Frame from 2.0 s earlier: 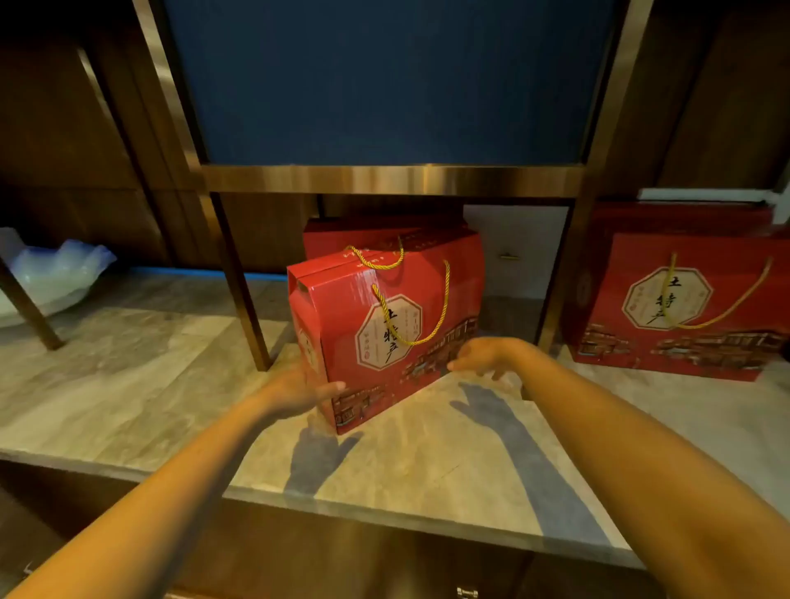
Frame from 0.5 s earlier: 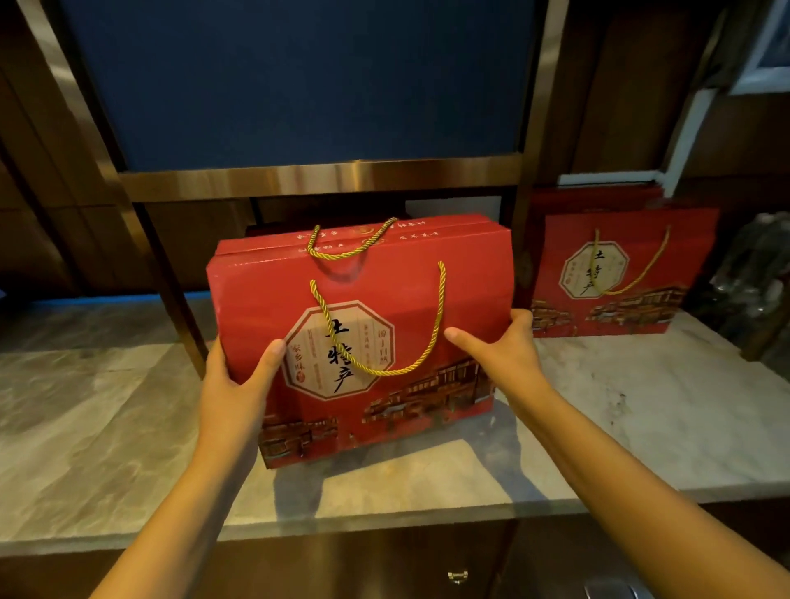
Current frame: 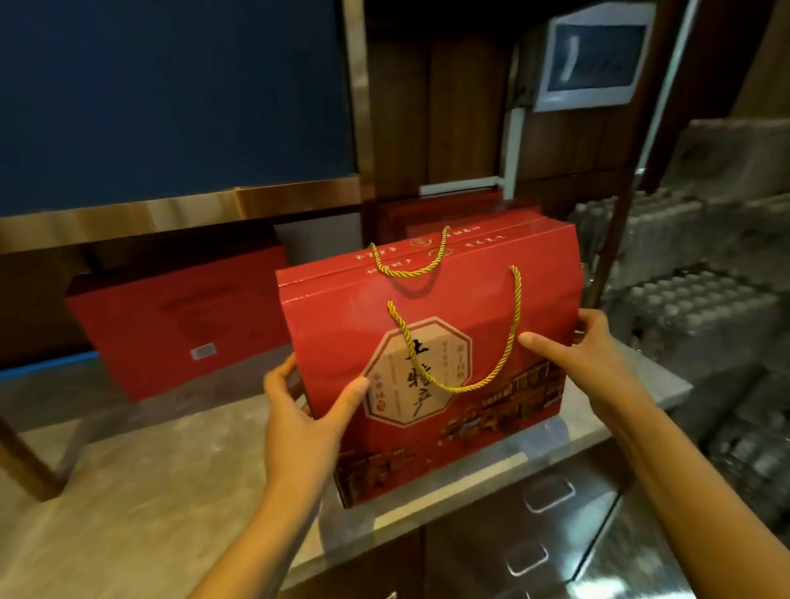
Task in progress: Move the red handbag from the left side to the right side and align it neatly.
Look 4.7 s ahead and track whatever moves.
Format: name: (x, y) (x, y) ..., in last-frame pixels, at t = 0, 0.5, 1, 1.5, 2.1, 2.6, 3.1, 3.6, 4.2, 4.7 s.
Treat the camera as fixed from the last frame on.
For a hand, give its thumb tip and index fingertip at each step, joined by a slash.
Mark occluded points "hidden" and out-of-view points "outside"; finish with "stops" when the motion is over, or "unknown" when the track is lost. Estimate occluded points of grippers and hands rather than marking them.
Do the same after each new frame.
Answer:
red gift bag with gold rope handles: (434, 358) (503, 325) (473, 330) (465, 327) (481, 332) stops
left hand: (362, 383)/(302, 351) (496, 309)/(441, 292) (480, 314)/(434, 306) (476, 306)/(427, 297) (400, 216)/(375, 228) (399, 235)/(398, 239) (411, 240)/(412, 247) (398, 220)/(402, 243) (405, 198)/(391, 203) (401, 208)/(379, 211)
right hand: (523, 334)/(561, 300) (601, 303)/(630, 289) (567, 297)/(589, 284) (559, 301)/(582, 285) (591, 190)/(575, 206) (522, 212)/(524, 220) (535, 214)/(534, 225) (535, 213)/(533, 224) (493, 181)/(495, 190) (491, 197)/(493, 200)

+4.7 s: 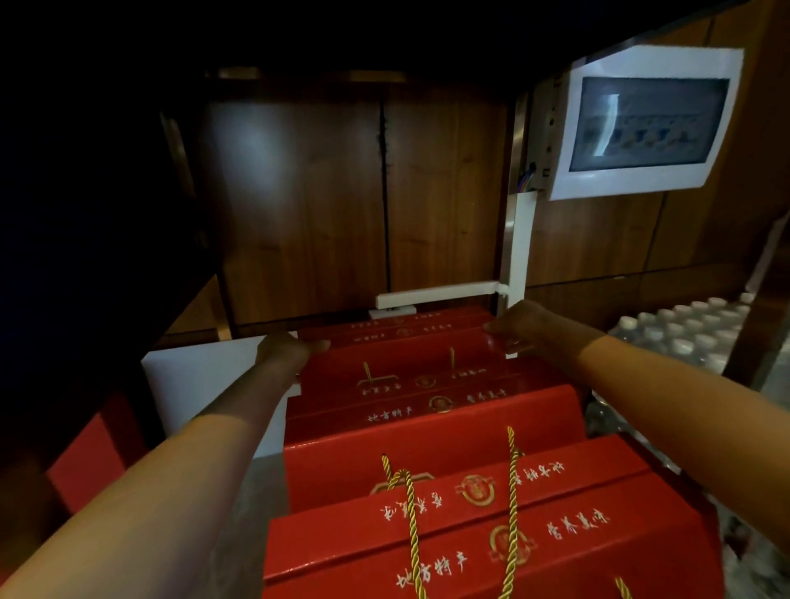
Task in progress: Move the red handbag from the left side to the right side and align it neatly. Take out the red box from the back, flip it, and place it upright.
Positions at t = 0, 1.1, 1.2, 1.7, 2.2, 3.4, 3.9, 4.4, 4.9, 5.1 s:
red gift bag with gold rope handles: (405, 346) (408, 352) (405, 351) (286, 412) stops
red box with black band: (93, 459) (93, 459) (93, 459) (93, 459) (93, 459) outside outside outside hidden hidden
left hand: (332, 344)/(306, 340) (335, 364)/(324, 363) (345, 382)/(322, 358) outside outside outside outside outside unknown
right hand: (486, 329)/(490, 332) (496, 333)/(500, 335) (494, 341)/(498, 334) outside outside (64, 513)/(156, 469) (47, 545)/(123, 504) outside outside outside

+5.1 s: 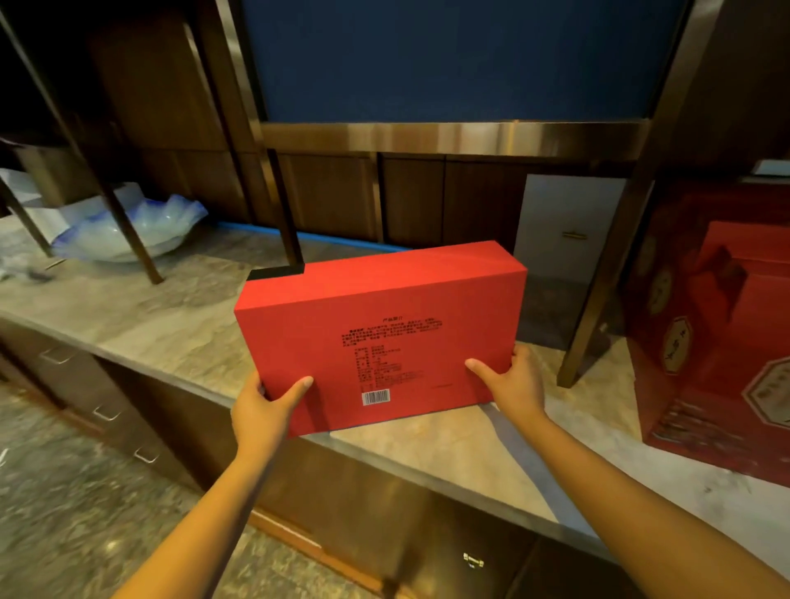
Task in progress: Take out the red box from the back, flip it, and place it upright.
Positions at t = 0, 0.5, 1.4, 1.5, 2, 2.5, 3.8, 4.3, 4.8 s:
red box with black band: (385, 340) (385, 342) (340, 350) (340, 342) (367, 324) (397, 350) (409, 340) (393, 324) (379, 310)
left hand: (309, 376)/(288, 362) (337, 315)/(314, 242) (353, 314)/(331, 284) (357, 299)/(336, 284) (416, 275)/(394, 269) (428, 283)/(396, 285) (360, 257)/(341, 253) unknown
right hand: (466, 357)/(497, 346) (474, 330)/(520, 294) (407, 291)/(395, 228) (391, 298)/(405, 234) (316, 354)/(405, 302) (410, 379)/(428, 332) (463, 348)/(508, 298) unknown

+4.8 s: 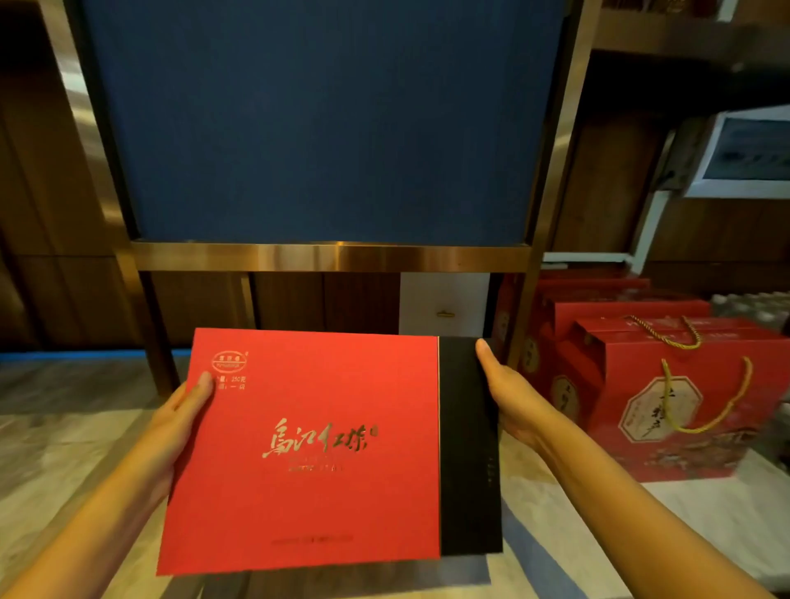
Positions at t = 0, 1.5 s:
red box with black band: (339, 447) (356, 406)
left hand: (211, 375)/(226, 367) (275, 389)/(266, 370)
right hand: (472, 342)/(451, 370) (450, 386)/(462, 365)

